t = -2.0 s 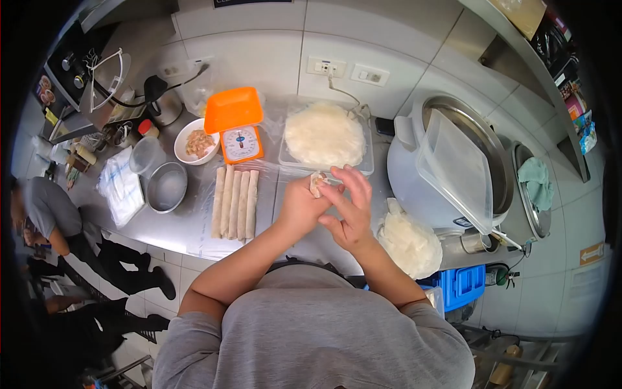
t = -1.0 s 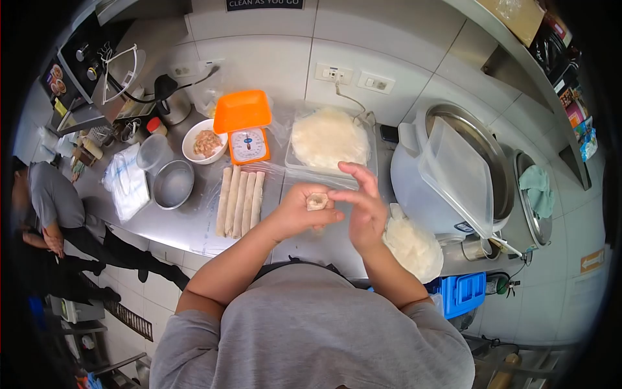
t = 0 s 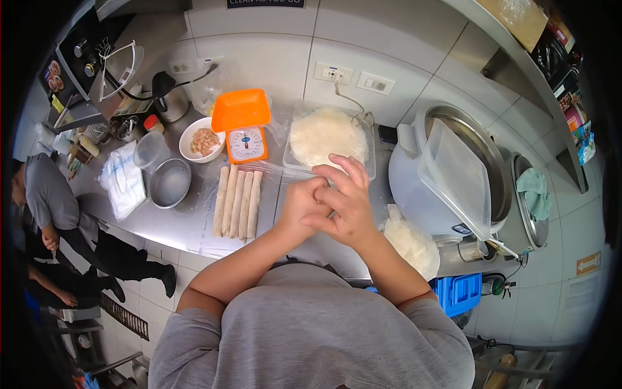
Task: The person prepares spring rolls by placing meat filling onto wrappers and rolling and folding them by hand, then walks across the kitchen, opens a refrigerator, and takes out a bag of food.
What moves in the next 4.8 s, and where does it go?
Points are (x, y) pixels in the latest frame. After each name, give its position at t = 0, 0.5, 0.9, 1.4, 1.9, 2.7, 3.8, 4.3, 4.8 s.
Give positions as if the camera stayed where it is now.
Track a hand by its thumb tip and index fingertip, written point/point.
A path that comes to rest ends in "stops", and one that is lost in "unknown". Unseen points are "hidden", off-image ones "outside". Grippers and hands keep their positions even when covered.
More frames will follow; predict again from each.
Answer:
hand-rolled spring roll: (317, 195) (316, 198) (312, 208) (317, 228) (321, 197) (318, 202) (318, 198) (316, 190) (320, 204)
left hand: (334, 198)/(323, 200) (338, 201)/(323, 204) (308, 153)/(305, 164) (290, 168)/(295, 177) (321, 211)/(320, 196) (332, 209)/(324, 209) (331, 199)/(318, 203) (330, 191)/(318, 199) (334, 213)/(326, 212)
right hand: (305, 221)/(320, 196) (317, 230)/(317, 195) (330, 190)/(318, 180) (315, 222)/(304, 224) (333, 199)/(319, 214) (317, 216)/(323, 199) (306, 212)/(318, 194) (311, 211)/(320, 191) (342, 194)/(331, 191)

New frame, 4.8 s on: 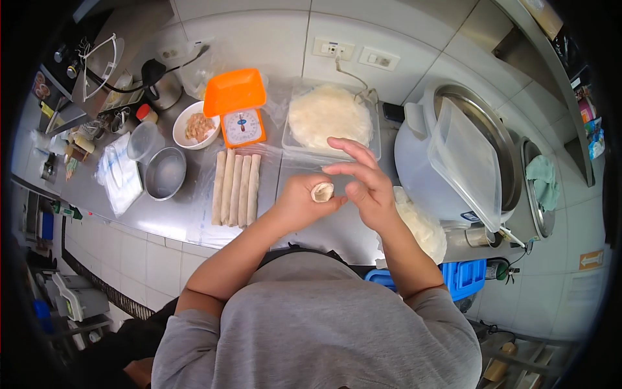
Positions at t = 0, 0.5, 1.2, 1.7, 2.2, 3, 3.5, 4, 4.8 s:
hand-rolled spring roll: (322, 193) (320, 202) (318, 204) (320, 216) (315, 212) (278, 201) (262, 197) (222, 182) (220, 185)
left hand: (337, 202)/(328, 201) (342, 211)/(342, 207) (345, 207)/(332, 210) (340, 238)/(336, 221) (346, 225)/(343, 216) (349, 248)/(348, 245) (247, 142)/(253, 140) (234, 189)/(226, 169) unknown
right hand: (345, 187)/(333, 180) (316, 223)/(324, 197) (332, 235)/(323, 193) (329, 216)/(328, 210) (332, 210)/(332, 209) (336, 277)/(344, 235) (266, 208)/(262, 199) (236, 205)/(245, 188) (317, 135)/(318, 132)

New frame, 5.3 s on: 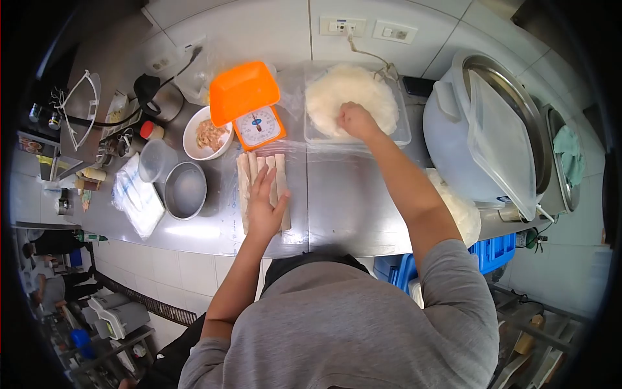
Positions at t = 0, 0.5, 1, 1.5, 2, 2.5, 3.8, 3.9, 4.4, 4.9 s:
round spring roll wrapper: (351, 101) (341, 93) (347, 170) (356, 194) (347, 197) (352, 194) stops
portion of meat filling: hidden hidden hidden hidden hidden (211, 136) (257, 90) stops
left hand: (286, 193)/(273, 170) (278, 195)/(271, 176) (300, 188)/(293, 170) (318, 210)/(324, 190) (307, 225)/(299, 203) (198, 248)/(190, 234) (183, 243)/(179, 232) stops
right hand: (340, 118)/(343, 117) (369, 71)/(368, 71) (383, 144)/(378, 146) (403, 189)/(402, 174) (326, 173)/(319, 160) (197, 136)/(199, 127) (219, 156)/(216, 154) (219, 156)/(216, 154) (231, 90)/(230, 84) (238, 83)/(242, 79)

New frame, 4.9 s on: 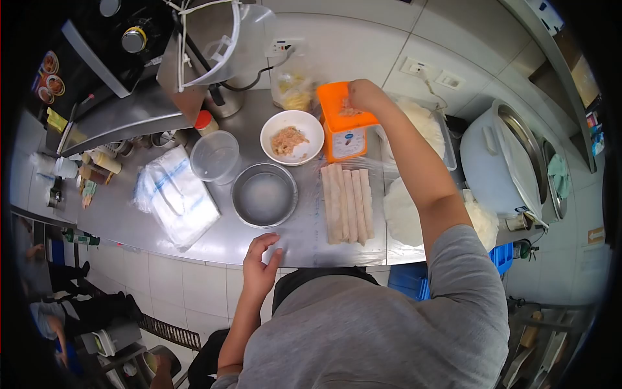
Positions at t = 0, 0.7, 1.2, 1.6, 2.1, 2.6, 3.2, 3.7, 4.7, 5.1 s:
portion of meat filling: (348, 106) (350, 106) (347, 107) (382, 113) (408, 215) (431, 212) (417, 221) (432, 222) (449, 225) (441, 220)
left hand: (280, 250)/(277, 239) (278, 250)/(276, 239) (285, 247)/(282, 235) (331, 234)/(331, 222) (412, 231)/(410, 223) (450, 231)/(449, 221) (417, 228)/(419, 214) (432, 224)/(434, 216) (442, 227)/(440, 219) (294, 144)/(288, 138)
right hand: (352, 97)/(351, 93) (278, 146)/(278, 145) (344, 92)/(348, 95) (386, 111)/(387, 114) (416, 212)/(421, 208) (446, 195)/(444, 192) (425, 228)/(428, 209) (438, 224)/(440, 209) (443, 221)/(445, 216) (441, 217)/(440, 212)

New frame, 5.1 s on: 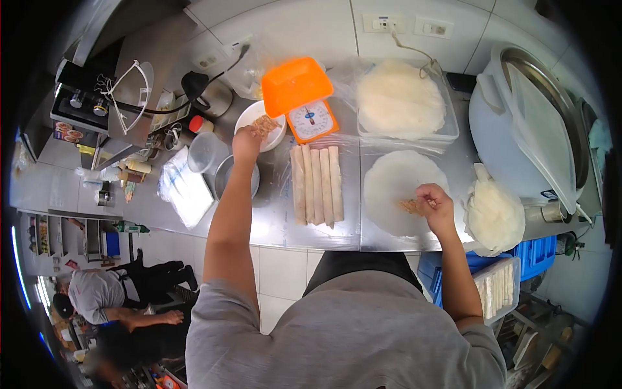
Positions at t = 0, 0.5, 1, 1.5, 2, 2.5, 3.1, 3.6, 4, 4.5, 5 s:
portion of meat filling: (412, 206) (412, 206) (417, 207) (419, 211) (411, 209) (407, 210) (399, 212) (402, 210) (411, 208) (427, 210) (429, 213)
left hand: (257, 133)/(253, 128) (270, 138)/(270, 133) (404, 211)/(406, 203) (405, 216)/(408, 203) (385, 215)/(387, 201) (375, 214)/(375, 204) (369, 216)/(373, 202) (396, 216)/(397, 203) (409, 213)/(411, 202) (424, 212)/(425, 204) (439, 215)/(441, 207)
right hand: (422, 200)/(419, 193) (439, 197)/(438, 192) (411, 213)/(415, 188) (411, 212)/(414, 189) (392, 215)/(394, 205) (388, 213)/(386, 208) (384, 219)/(377, 202) (410, 210)/(411, 205) (421, 214)/(419, 196) (436, 209)/(438, 194) (441, 191)/(437, 182)

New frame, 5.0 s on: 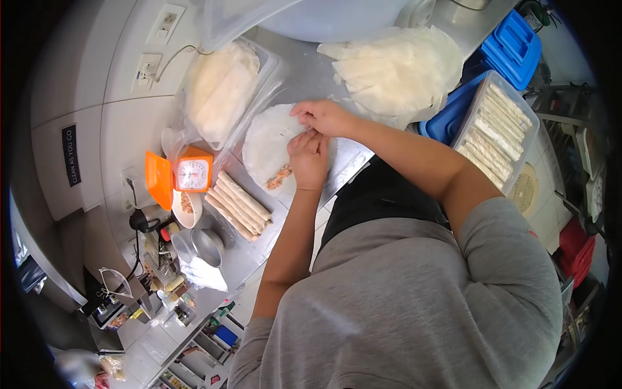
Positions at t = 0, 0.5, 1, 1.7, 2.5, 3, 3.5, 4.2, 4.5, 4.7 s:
portion of meat filling: (295, 161) (300, 157) (293, 161) (294, 162) (288, 166) (280, 177) (283, 174) (291, 168) stops
left hand: (327, 138)/(320, 129) (292, 170)/(290, 162) (292, 171)/(284, 165) (278, 188)/(271, 179) (272, 195)/(265, 185) (271, 197)/(264, 185) (281, 177)/(276, 173) (302, 163)/(293, 154) (311, 155)/(302, 148) (283, 181)/(275, 175)
right hand: (303, 119)/(294, 115) (301, 119)/(293, 114) (299, 166)/(286, 162) (289, 183)/(283, 175) (275, 187)/(273, 183) (280, 183)/(276, 176) (291, 171)/(273, 161) (312, 157)/(284, 136) (323, 151)/(291, 125) (324, 149)/(292, 126)

